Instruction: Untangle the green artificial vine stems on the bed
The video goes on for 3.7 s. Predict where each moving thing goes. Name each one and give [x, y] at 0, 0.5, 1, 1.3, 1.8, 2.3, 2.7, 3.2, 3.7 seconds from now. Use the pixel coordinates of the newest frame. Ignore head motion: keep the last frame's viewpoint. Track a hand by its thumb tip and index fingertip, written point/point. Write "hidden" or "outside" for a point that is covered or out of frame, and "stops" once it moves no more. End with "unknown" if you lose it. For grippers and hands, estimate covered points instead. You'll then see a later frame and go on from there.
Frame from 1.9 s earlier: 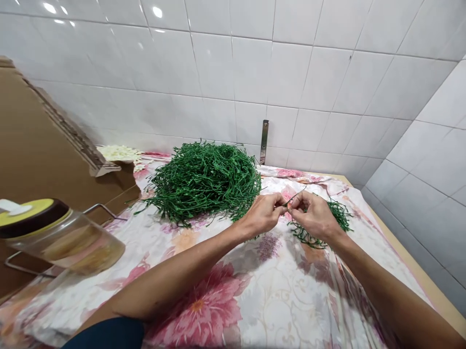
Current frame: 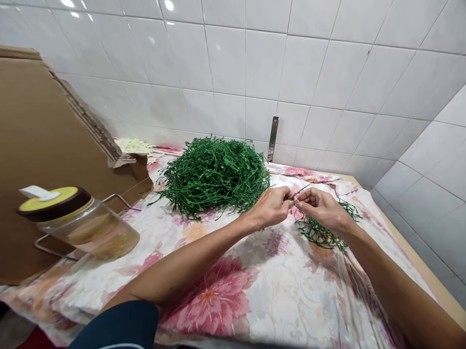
left hand: [291, 203]/[291, 206] [293, 200]/[294, 204] [297, 201]/[290, 209] [298, 204]/[290, 211] [290, 205]/[289, 212] [297, 205]/[290, 211] [298, 200]/[289, 206] [299, 195]/[287, 202] [302, 198]/[291, 207]
right hand: [296, 203]/[299, 201] [297, 199]/[300, 206] [299, 201]/[298, 205] [302, 203]/[299, 206] [298, 203]/[299, 209] [300, 203]/[299, 207] [305, 193]/[307, 200] [298, 210]/[293, 202] [299, 203]/[301, 207]

